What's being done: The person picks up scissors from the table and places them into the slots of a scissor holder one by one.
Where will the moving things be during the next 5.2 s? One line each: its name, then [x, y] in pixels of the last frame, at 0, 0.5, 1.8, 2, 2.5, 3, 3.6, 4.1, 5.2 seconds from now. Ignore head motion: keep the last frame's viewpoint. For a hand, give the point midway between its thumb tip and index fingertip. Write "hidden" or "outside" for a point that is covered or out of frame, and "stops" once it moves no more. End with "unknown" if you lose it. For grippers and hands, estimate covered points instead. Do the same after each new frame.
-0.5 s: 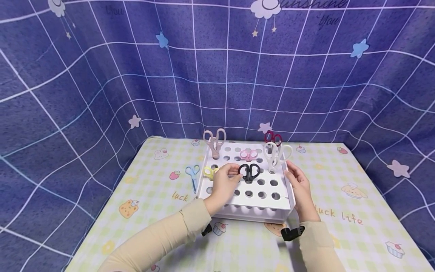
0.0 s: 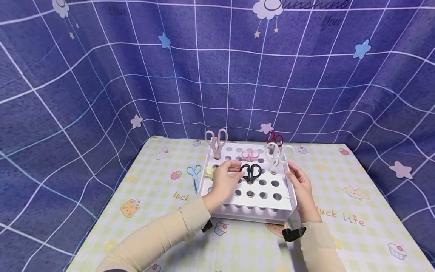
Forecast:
left hand: [238, 168] [233, 164] [204, 159] [198, 157] [186, 159] [185, 162] [186, 163] [187, 160] [183, 162]

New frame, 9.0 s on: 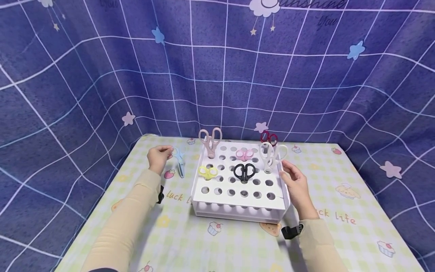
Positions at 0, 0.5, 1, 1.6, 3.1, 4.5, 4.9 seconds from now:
light blue scissors: [179, 159] [177, 155] [172, 145] [174, 139] [187, 146] [223, 157] [231, 160]
left hand: [168, 147] [164, 145] [157, 137] [157, 132] [168, 139] [205, 148] [215, 152]

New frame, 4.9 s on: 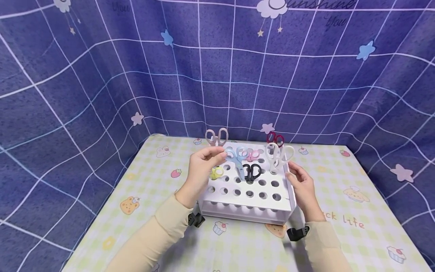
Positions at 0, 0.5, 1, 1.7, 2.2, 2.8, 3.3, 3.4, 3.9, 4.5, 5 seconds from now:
light blue scissors: [237, 160] [250, 167] [257, 171] [270, 174] [275, 181] [277, 185] [279, 188] [279, 188] [280, 191] stops
left hand: [221, 152] [233, 158] [241, 162] [253, 166] [259, 173] [264, 177] [267, 182] [267, 183] [268, 185] stops

